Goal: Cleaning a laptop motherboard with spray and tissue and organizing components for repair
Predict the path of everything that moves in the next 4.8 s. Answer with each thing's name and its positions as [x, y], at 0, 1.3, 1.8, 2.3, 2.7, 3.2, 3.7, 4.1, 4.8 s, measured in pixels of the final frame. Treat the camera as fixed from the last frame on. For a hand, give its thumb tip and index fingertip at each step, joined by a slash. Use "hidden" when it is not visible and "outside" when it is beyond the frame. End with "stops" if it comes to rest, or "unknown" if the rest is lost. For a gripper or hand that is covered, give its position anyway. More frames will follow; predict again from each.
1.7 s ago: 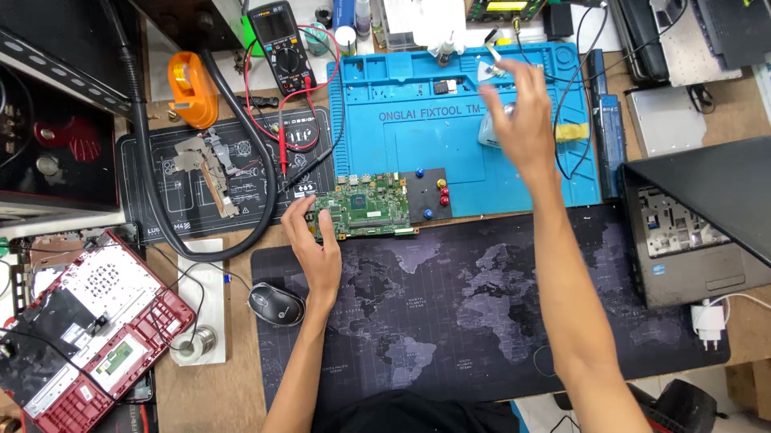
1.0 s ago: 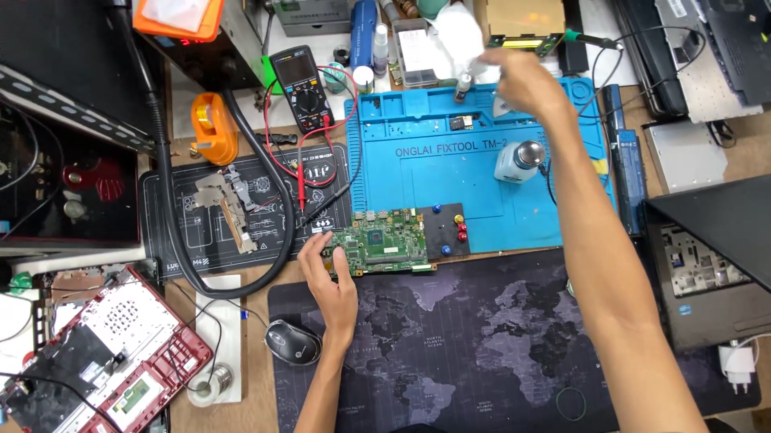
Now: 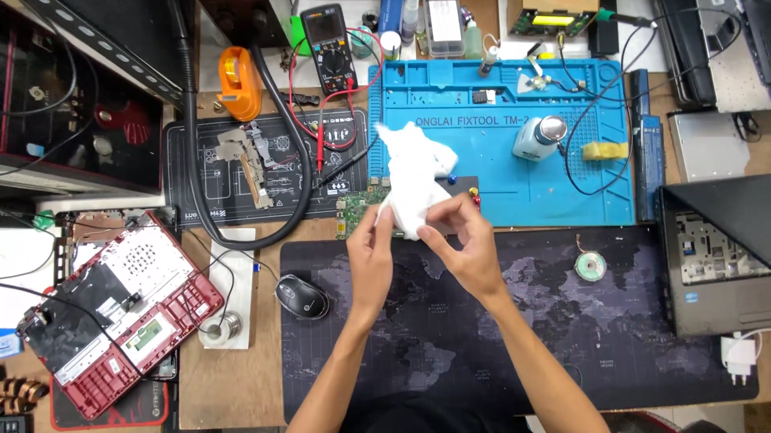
large white tissue: [412, 174] [443, 227] [453, 242] [441, 235] [411, 224] [419, 235] [413, 227] [424, 214] [418, 211]
left hand: [386, 214]/[403, 207] [374, 267]/[413, 217] [366, 296]/[410, 265] [415, 252]/[417, 243] [386, 234]/[383, 221] [372, 240]/[371, 245] [346, 198]/[371, 184] [391, 220]/[389, 200] [379, 215]/[375, 196]
right hand: [421, 227]/[429, 218] [510, 261]/[462, 198] [530, 227]/[515, 223] [491, 175]/[469, 181] [450, 224]/[442, 216] [468, 232]/[465, 236] [471, 221]/[464, 234] [478, 215]/[471, 224] [478, 206]/[481, 220]

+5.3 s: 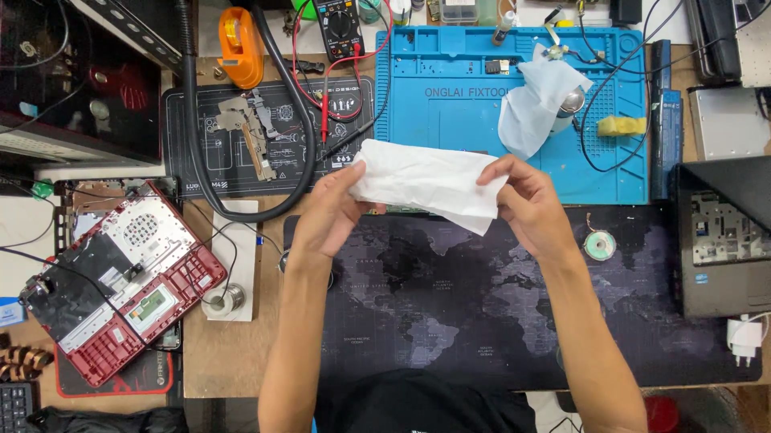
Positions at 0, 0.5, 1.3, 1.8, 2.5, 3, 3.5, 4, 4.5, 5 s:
large white tissue: [428, 183] [431, 182] [423, 179] [404, 186] [437, 178] [433, 185] [432, 201] [428, 201] [433, 192] [429, 187]
left hand: [368, 164]/[381, 161] [395, 178]/[413, 165] [408, 175]/[404, 148] [411, 201]/[407, 175] [427, 199]/[426, 190] [420, 197]/[417, 204] [420, 205]/[415, 195] [410, 193]/[407, 191] [400, 189]/[383, 171] [415, 197]/[414, 174]
right hand: [489, 188]/[484, 184] [453, 207]/[451, 199] [448, 228]/[441, 225] [441, 208]/[447, 165] [450, 189]/[454, 195] [463, 195]/[461, 198] [455, 193]/[458, 187] [455, 187]/[455, 195] [443, 195]/[450, 179] [449, 187]/[449, 172]

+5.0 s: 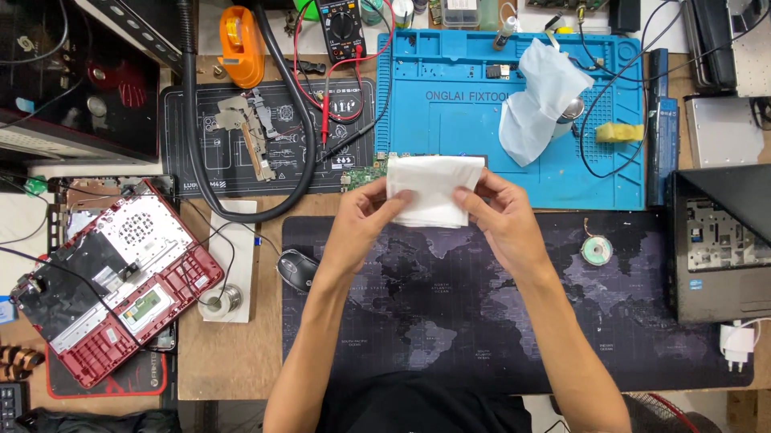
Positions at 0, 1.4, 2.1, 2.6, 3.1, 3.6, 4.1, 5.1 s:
large white tissue: [431, 190] [436, 201] [417, 192] [417, 199] [428, 165] [441, 124] outside [512, 0]
left hand: [417, 201]/[417, 177] [428, 229]/[424, 195] [430, 179]/[429, 162] [403, 160]/[433, 157] [435, 181]/[437, 166] [445, 142]/[441, 113] [469, 123]/[462, 99] [459, 159]/[464, 139]
right hand: [452, 191]/[451, 176] [451, 192]/[446, 186] [425, 214]/[424, 213] [427, 212]/[425, 218] [448, 184]/[467, 174] [448, 145]/[447, 118] outside [542, 104]/[563, 83]

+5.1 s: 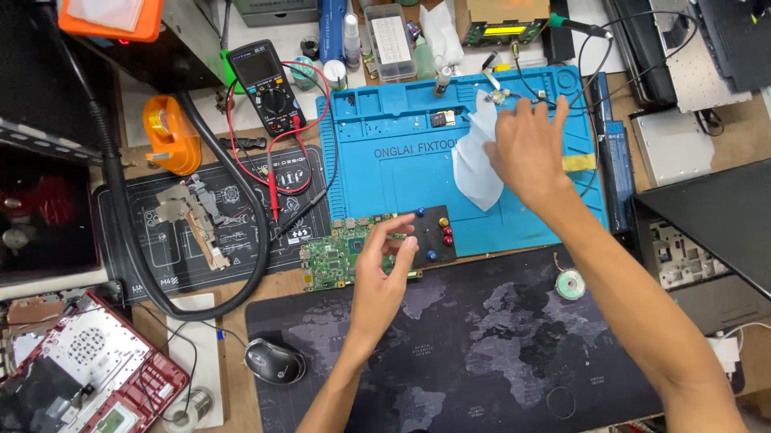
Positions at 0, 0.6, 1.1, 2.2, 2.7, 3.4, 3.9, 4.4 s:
thin white tissue piece: [478, 156] [438, 272] [482, 293] [408, 252] [398, 240] [402, 241] [403, 228] [401, 227]
left hand: [410, 242]/[413, 217] [404, 257]/[404, 246] [376, 307]/[348, 232] [360, 295]/[349, 224] stops
right hand: [491, 149]/[508, 127] [407, 268]/[410, 249] [495, 266]/[459, 257] [410, 253]/[400, 250] [402, 242]/[396, 246] [406, 241]/[399, 241] [410, 232]/[410, 233] [402, 228]/[403, 230]

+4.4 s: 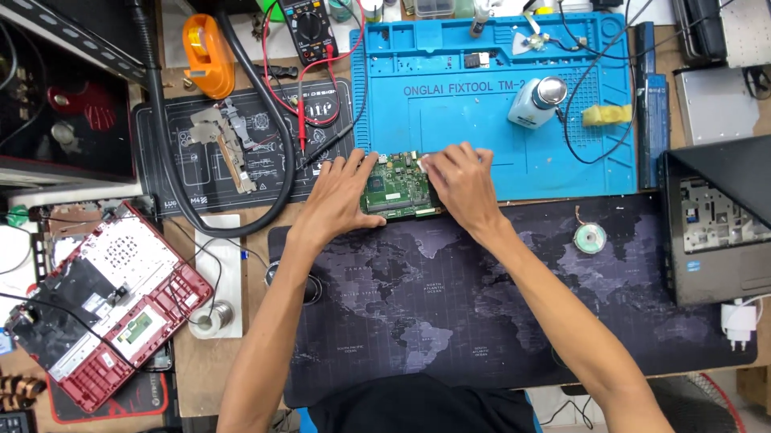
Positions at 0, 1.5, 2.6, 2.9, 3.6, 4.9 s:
thin white tissue piece: [425, 164] [452, 173] [426, 180] [422, 175] [426, 171] [438, 170]
right hand: [427, 164]/[426, 167] [444, 172]/[441, 171] [426, 183]/[426, 184] [420, 175]/[420, 176] [424, 176]/[424, 176] [435, 170]/[435, 169]

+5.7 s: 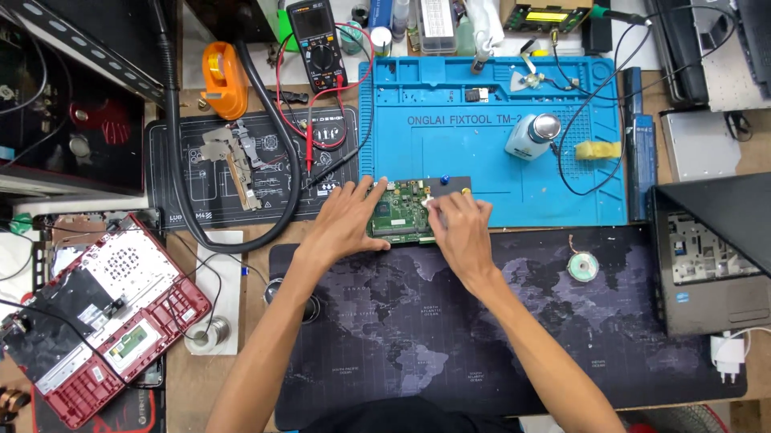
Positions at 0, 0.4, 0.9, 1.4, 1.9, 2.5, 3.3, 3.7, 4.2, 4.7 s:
thin white tissue piece: [429, 202] [432, 192] [430, 189] [430, 184] [428, 186] [442, 167] [494, 160] stops
black circuit board holder with colored knobs: [449, 186] [449, 186] [449, 186] [449, 186] [449, 186] [449, 186] [452, 206] [443, 214] [448, 220] [435, 210]
green laptop motherboard: [387, 213] [387, 212] [386, 213] [387, 209] [386, 209] [385, 209] [381, 209] [381, 220] [372, 225] [361, 225]
left hand: [385, 250]/[384, 182] [384, 250]/[383, 182] [385, 251]/[379, 181] [385, 245]/[379, 179] [384, 246]/[380, 179] [383, 245]/[378, 180] [379, 249]/[376, 182] [380, 263]/[379, 192] [372, 263]/[366, 196] [312, 177]/[300, 162]
right hand: [430, 211]/[430, 211] [432, 195]/[430, 195] [429, 192]/[428, 193] [427, 185]/[427, 186] [426, 187]/[424, 188] [438, 155]/[435, 155] [442, 239]/[454, 174] [443, 239]/[449, 175] [459, 240]/[496, 196] [460, 224]/[497, 197]

